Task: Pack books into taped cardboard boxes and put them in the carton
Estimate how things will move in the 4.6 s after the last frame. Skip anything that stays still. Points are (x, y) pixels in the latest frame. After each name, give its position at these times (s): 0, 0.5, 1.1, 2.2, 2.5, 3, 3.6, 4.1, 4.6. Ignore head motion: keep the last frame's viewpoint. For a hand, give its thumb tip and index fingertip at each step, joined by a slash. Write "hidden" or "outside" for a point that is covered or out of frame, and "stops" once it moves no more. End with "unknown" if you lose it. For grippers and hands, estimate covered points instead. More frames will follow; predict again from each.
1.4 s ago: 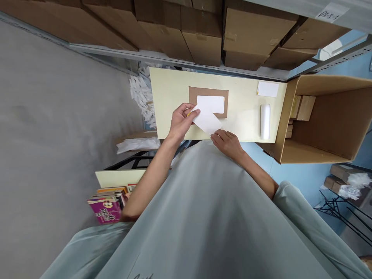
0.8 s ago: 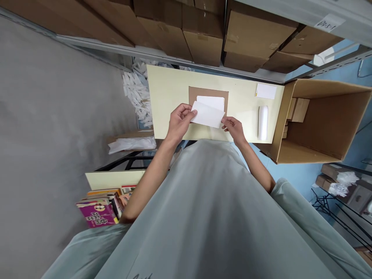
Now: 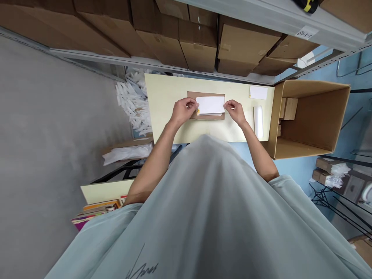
small taped cardboard box: (206, 105) (206, 105) (206, 105) (206, 105) (206, 105) (206, 105) (206, 105) (220, 128) (244, 138)
left hand: (198, 105)/(196, 106) (196, 108)/(195, 108) (195, 108)/(195, 109) (209, 116)/(209, 105) (206, 114)/(203, 102) (206, 117)/(202, 102) (195, 122)/(190, 111) (203, 130)/(204, 124) (234, 140)/(229, 133)
right hand: (222, 105)/(225, 107) (221, 109)/(222, 110) (218, 106)/(222, 111) (208, 118)/(205, 107) (209, 112)/(212, 102) (218, 110)/(220, 101) (222, 116)/(223, 106) (239, 132)/(240, 128) (255, 145)/(255, 137)

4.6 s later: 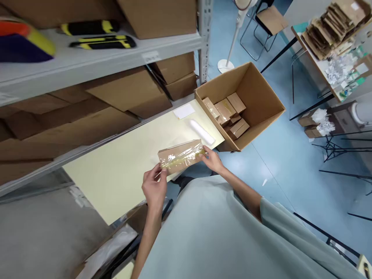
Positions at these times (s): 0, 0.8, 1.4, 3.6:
white adhesive label: hidden (251, 117) (247, 106) hidden
small taped cardboard box: (181, 157) (250, 125) (249, 112) (212, 95)
left hand: (164, 168)/(161, 164) (240, 135)/(237, 129) (244, 122)/(237, 117) (215, 99)/(211, 94)
right hand: (199, 155)/(197, 147) (261, 130)/(262, 127) (258, 113)/(257, 111) (224, 109)/(226, 107)

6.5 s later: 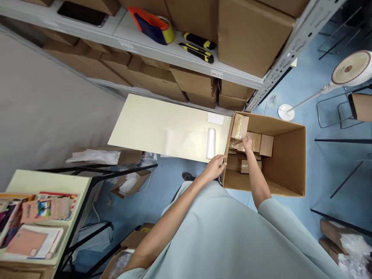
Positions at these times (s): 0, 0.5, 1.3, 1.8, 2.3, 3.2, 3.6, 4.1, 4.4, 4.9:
small pink book with a tree picture: hidden (45, 206) (45, 206) (49, 212) (65, 205) (58, 208) (58, 176) (146, 144) (149, 141) (135, 126)
left hand: (225, 163)/(228, 158) (156, 168)/(159, 159) outside outside/(3, 244) (22, 226)/(32, 224) (6, 235)/(21, 232) outside/(5, 205) (94, 157)/(118, 153) (103, 149)/(125, 146) (65, 130)/(98, 128)

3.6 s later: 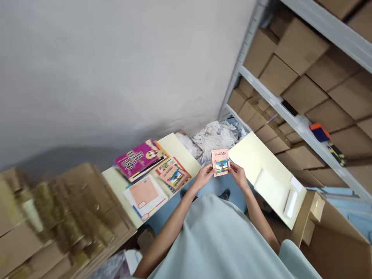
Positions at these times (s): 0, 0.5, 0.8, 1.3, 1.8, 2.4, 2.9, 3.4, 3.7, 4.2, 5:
small pink book with a tree picture: (220, 162) (273, 176) (278, 177) (281, 164) (279, 155) (278, 151) (280, 156) (283, 153) (285, 158) (285, 156) (279, 152)
left hand: (219, 169)/(219, 170) (283, 179)/(275, 179) (292, 179)/(282, 178) (291, 163)/(283, 163) (283, 153)/(281, 151) (285, 149)/(281, 150) (286, 150)/(279, 152) (289, 157)/(288, 156) (291, 153)/(285, 152) (291, 153)/(287, 155) (280, 144)/(278, 145)
right hand: (227, 166)/(225, 164) (290, 187)/(286, 183) (298, 187)/(293, 183) (295, 171)/(294, 169) (292, 153)/(287, 154) (288, 151)/(286, 151) (295, 154)/(287, 155) (290, 154)/(286, 154) (302, 156)/(292, 157) (294, 156)/(291, 155) (294, 152)/(287, 152)

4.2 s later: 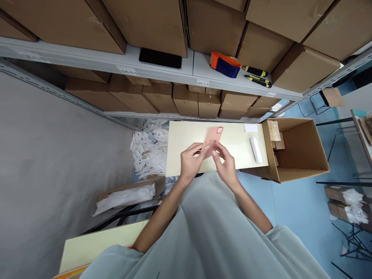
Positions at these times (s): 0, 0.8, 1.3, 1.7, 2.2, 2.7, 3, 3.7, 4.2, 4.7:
small pink book with a tree picture: (213, 140) (202, 143) (200, 147) (201, 144) (193, 142) (179, 132) stops
roll of white foam wrap: (256, 150) (256, 150) (256, 150) (256, 150) (256, 150) (256, 150) (256, 150) (242, 152) (239, 151) (252, 145)
left hand: (210, 147)/(210, 148) (190, 143)/(191, 145) (186, 141)/(188, 143) (188, 137)/(190, 146) (184, 146)/(182, 140) (172, 139)/(171, 135) (197, 149)/(197, 150) (200, 153)/(200, 153) (175, 158)/(172, 158) (174, 158)/(171, 159)
right hand: (213, 151)/(214, 142) (210, 145)/(205, 147) (211, 142)/(206, 142) (208, 137)/(208, 151) (198, 145)/(197, 137) (189, 137)/(186, 134) (224, 140)/(224, 140) (241, 156)/(247, 152) (242, 153)/(247, 150) (250, 153)/(257, 148)

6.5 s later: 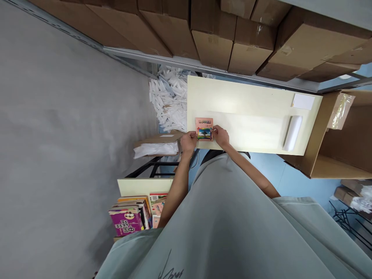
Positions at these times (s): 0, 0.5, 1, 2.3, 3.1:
small pink book with a tree picture: (204, 129) (205, 129) (217, 134) (231, 127) (231, 127)
black and yellow utility knife: outside outside outside outside (282, 111)
left hand: (194, 136)/(196, 133) (193, 130)/(193, 131) (215, 133)/(216, 134) (321, 47)/(318, 51) (208, 126)/(211, 122)
right hand: (212, 130)/(211, 130) (211, 137)/(209, 134) (218, 140)/(214, 138) (361, 35)/(357, 22) (280, 116)/(281, 106)

